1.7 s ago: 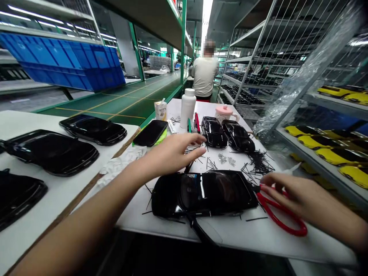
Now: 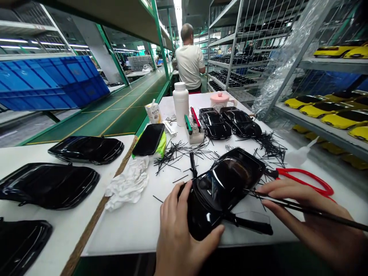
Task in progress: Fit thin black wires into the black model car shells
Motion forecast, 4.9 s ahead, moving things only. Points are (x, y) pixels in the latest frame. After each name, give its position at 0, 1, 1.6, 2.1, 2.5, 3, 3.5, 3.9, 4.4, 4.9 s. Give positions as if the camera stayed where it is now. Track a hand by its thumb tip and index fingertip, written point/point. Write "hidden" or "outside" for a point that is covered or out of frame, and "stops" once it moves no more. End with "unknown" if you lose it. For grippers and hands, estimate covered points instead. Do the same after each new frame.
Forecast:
black model car shell with open doors: (221, 190) (216, 193) (223, 190) (227, 190) (230, 175) (227, 174) (224, 176) (226, 179) (215, 183) (214, 184)
black tweezers: (311, 210) (277, 234) (301, 237) outside (325, 195) (292, 189) stops
left hand: (209, 219)/(190, 183) (211, 227)/(190, 186) (203, 208)/(208, 182) (241, 188)/(251, 191) (233, 183)/(242, 192) (230, 182)/(242, 188) (234, 187)/(250, 186) (248, 175)/(244, 161) (250, 173)/(246, 161) (252, 175)/(248, 163)
right hand: (267, 205)/(268, 199) (257, 213)/(253, 213) (265, 225)/(267, 228) (290, 211)/(297, 213) unknown

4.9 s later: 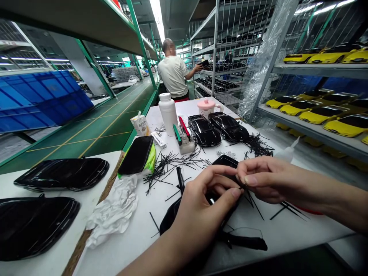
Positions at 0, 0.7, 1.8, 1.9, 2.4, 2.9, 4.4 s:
black model car shell with open doors: (207, 205) (207, 206) (211, 208) (212, 208) (213, 207) (214, 208) (211, 218)
thin black wire: (248, 195) (246, 189) (251, 198) (251, 197) (253, 199) (268, 208) hidden
left hand: (244, 190)/(239, 176) (242, 189)/(236, 174) (234, 203)/(240, 198) (232, 203)/(238, 200) (230, 200)/(233, 199) (227, 201)/(231, 200) (223, 183)/(227, 178)
right hand: (242, 181)/(247, 187) (241, 182)/(243, 185) (259, 193)/(270, 202) (259, 191)/(269, 200) (241, 205)/(239, 206) (249, 216)/(247, 220) (238, 224)/(228, 228)

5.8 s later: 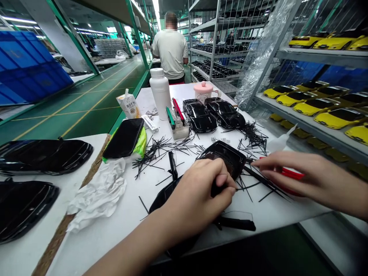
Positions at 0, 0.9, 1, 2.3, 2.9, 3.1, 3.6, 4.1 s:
black model car shell with open doors: (204, 193) (204, 195) (204, 195) (203, 196) (204, 199) (201, 204) (198, 207) (199, 208)
small white glue bottle with nozzle: (278, 144) (278, 144) (278, 144) (278, 144) (278, 138) (290, 162) (250, 191) (247, 194)
thin black wire: (244, 188) (232, 175) (231, 178) (230, 178) hidden hidden hidden hidden
left hand: (228, 189)/(219, 190) (224, 175)/(205, 177) (224, 176)/(205, 178) (225, 177)/(206, 179) (220, 175)/(202, 176) (218, 174)/(203, 175) (219, 173)/(206, 180) (220, 174)/(208, 181)

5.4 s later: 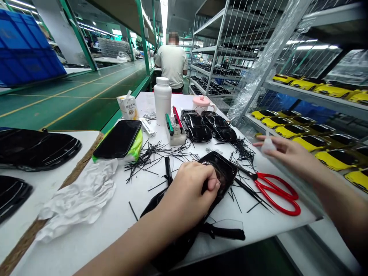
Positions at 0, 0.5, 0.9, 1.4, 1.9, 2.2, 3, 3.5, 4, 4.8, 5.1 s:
black model car shell with open doors: (197, 204) (199, 203) (200, 202) (200, 201) (200, 201) (199, 208) (193, 213) stops
black tweezers: (250, 192) (250, 192) (270, 169) (303, 176) (293, 177) (275, 187) (251, 197) (253, 197) (251, 196) (250, 195) (247, 196)
small white glue bottle with nozzle: (269, 146) (264, 159) stops
thin black wire: hidden hidden (230, 192) (232, 193) (231, 193) (224, 208) hidden hidden hidden hidden hidden
left hand: (214, 183)/(206, 192) (216, 195)/(216, 202) (219, 195)/(216, 200) (225, 194)/(215, 199) (224, 195)/(214, 200) (214, 189)/(208, 188) (210, 181)/(206, 184) stops
right hand: (261, 150)/(257, 140) (262, 172)/(267, 169) (274, 188)/(264, 163) (255, 187)/(258, 186) (251, 189)/(257, 191) (245, 198)/(246, 199) (229, 210)/(226, 206) (228, 211)/(227, 206) (228, 209)/(228, 206) (223, 206)/(227, 210) (222, 206)/(225, 210)

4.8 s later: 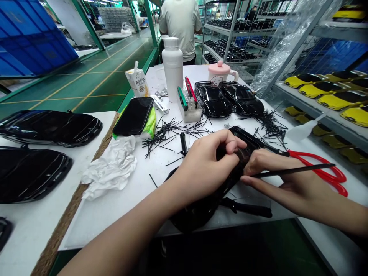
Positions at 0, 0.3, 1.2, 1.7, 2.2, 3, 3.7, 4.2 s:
black model car shell with open doors: (213, 184) (211, 185) (213, 187) (211, 180) (210, 179) (213, 184) (213, 184) (213, 165)
black tweezers: (290, 170) (285, 171) (272, 150) (281, 181) stops
thin pale applicator stick: hidden hidden hidden hidden hidden (266, 160) (249, 171) (222, 76)
left hand: (233, 157)/(230, 158) (232, 156)/(229, 157) (231, 157)/(226, 158) (230, 164)/(232, 163) (231, 165)/(237, 166) (228, 153)/(238, 154) (231, 157)/(241, 154) (252, 227)/(259, 158)
right hand: (244, 181)/(248, 185) (243, 181)/(246, 185) (270, 164)/(280, 165) (225, 114)/(219, 113) (191, 61)/(204, 73) (285, 141)/(285, 150) (274, 154)/(275, 161) (236, 54)/(245, 67)

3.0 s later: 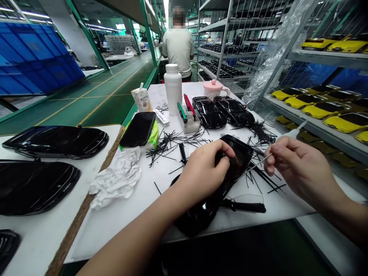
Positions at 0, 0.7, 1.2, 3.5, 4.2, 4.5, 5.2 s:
black model car shell with open doors: (214, 188) (214, 188) (212, 170) (250, 175) (229, 173) stops
black tweezers: (267, 179) (267, 179) (267, 179) (267, 179) (283, 167) (294, 157) (263, 148)
thin pale applicator stick: (258, 164) (245, 174) (215, 97) hidden hidden hidden hidden
left hand: (225, 159)/(234, 160) (228, 162)/(236, 159) (251, 226)/(252, 162) (233, 193)/(227, 177) (196, 144)/(195, 138) (201, 152)/(198, 140) (195, 186)/(197, 139)
right hand: (270, 146)/(272, 155) (263, 158)/(265, 164) (224, 83)/(232, 91) (249, 155)/(245, 156) unknown

